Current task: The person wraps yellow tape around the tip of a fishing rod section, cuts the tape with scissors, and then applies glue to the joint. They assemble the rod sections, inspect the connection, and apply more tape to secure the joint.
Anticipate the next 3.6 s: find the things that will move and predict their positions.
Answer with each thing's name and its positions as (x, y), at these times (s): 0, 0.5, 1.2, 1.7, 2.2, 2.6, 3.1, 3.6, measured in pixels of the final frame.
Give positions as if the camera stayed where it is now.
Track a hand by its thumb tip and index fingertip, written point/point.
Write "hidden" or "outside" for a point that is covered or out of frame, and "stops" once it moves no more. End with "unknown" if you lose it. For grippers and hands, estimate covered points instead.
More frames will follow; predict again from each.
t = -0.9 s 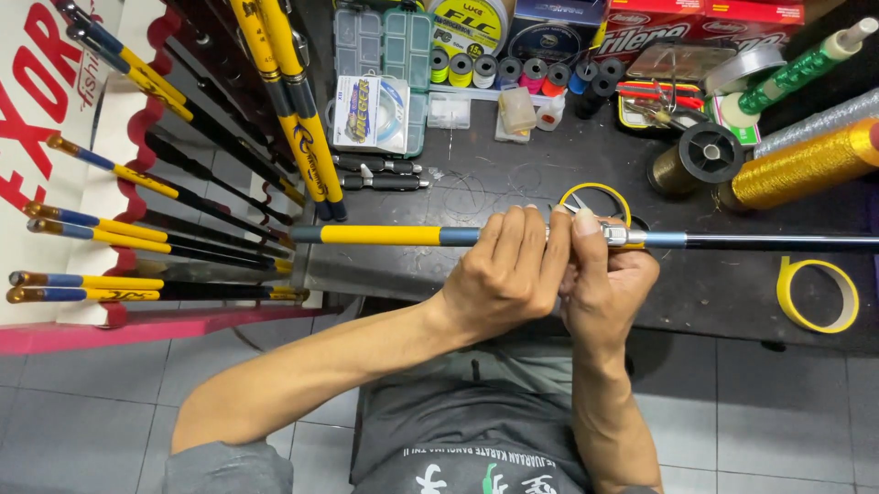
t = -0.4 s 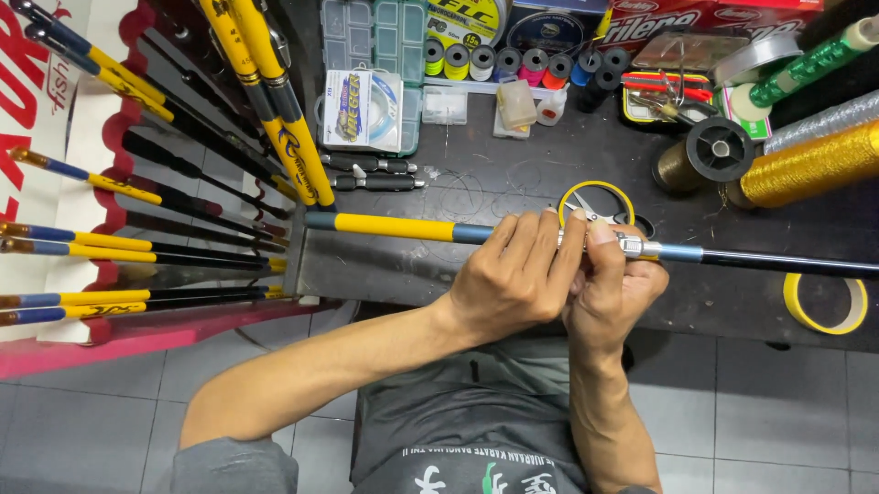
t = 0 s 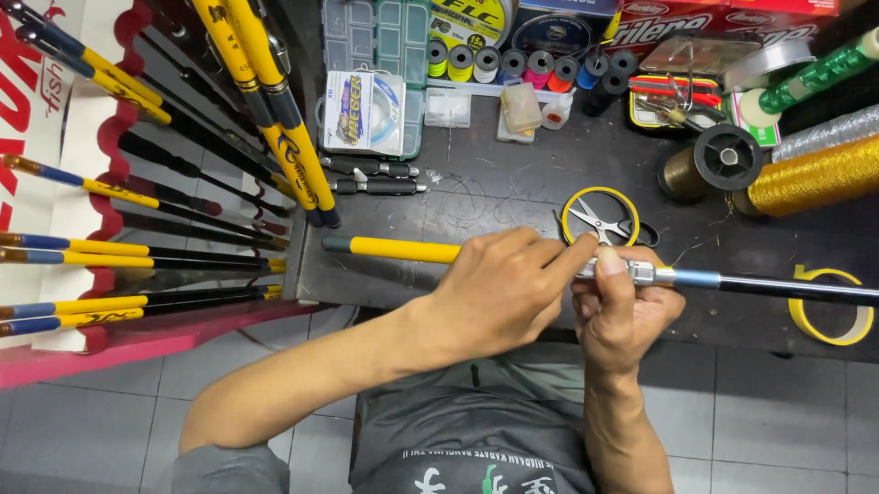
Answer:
yellow and black fishing rod with metal reel seat: (659, 276) (636, 328) (580, 319) (534, 295) (527, 278) (545, 270) (553, 251) (558, 248)
thin yellow tape roll: (600, 220) (600, 220) (600, 220) (598, 217) (614, 208) (595, 267) (548, 333) (546, 344)
left hand: (558, 281)/(587, 243) (545, 343)/(519, 361) (507, 340)/(477, 360) (475, 329)/(475, 342) (473, 318)/(474, 331) (493, 314)/(466, 339) (505, 300)/(501, 325) (508, 300)/(506, 324)
right hand: (605, 255)/(592, 258) (568, 328)/(560, 318) (517, 328)/(513, 319) (565, 241)/(578, 230) (613, 233)/(618, 226) (634, 258)/(625, 244) (538, 334)/(534, 324) (530, 345)/(526, 337)

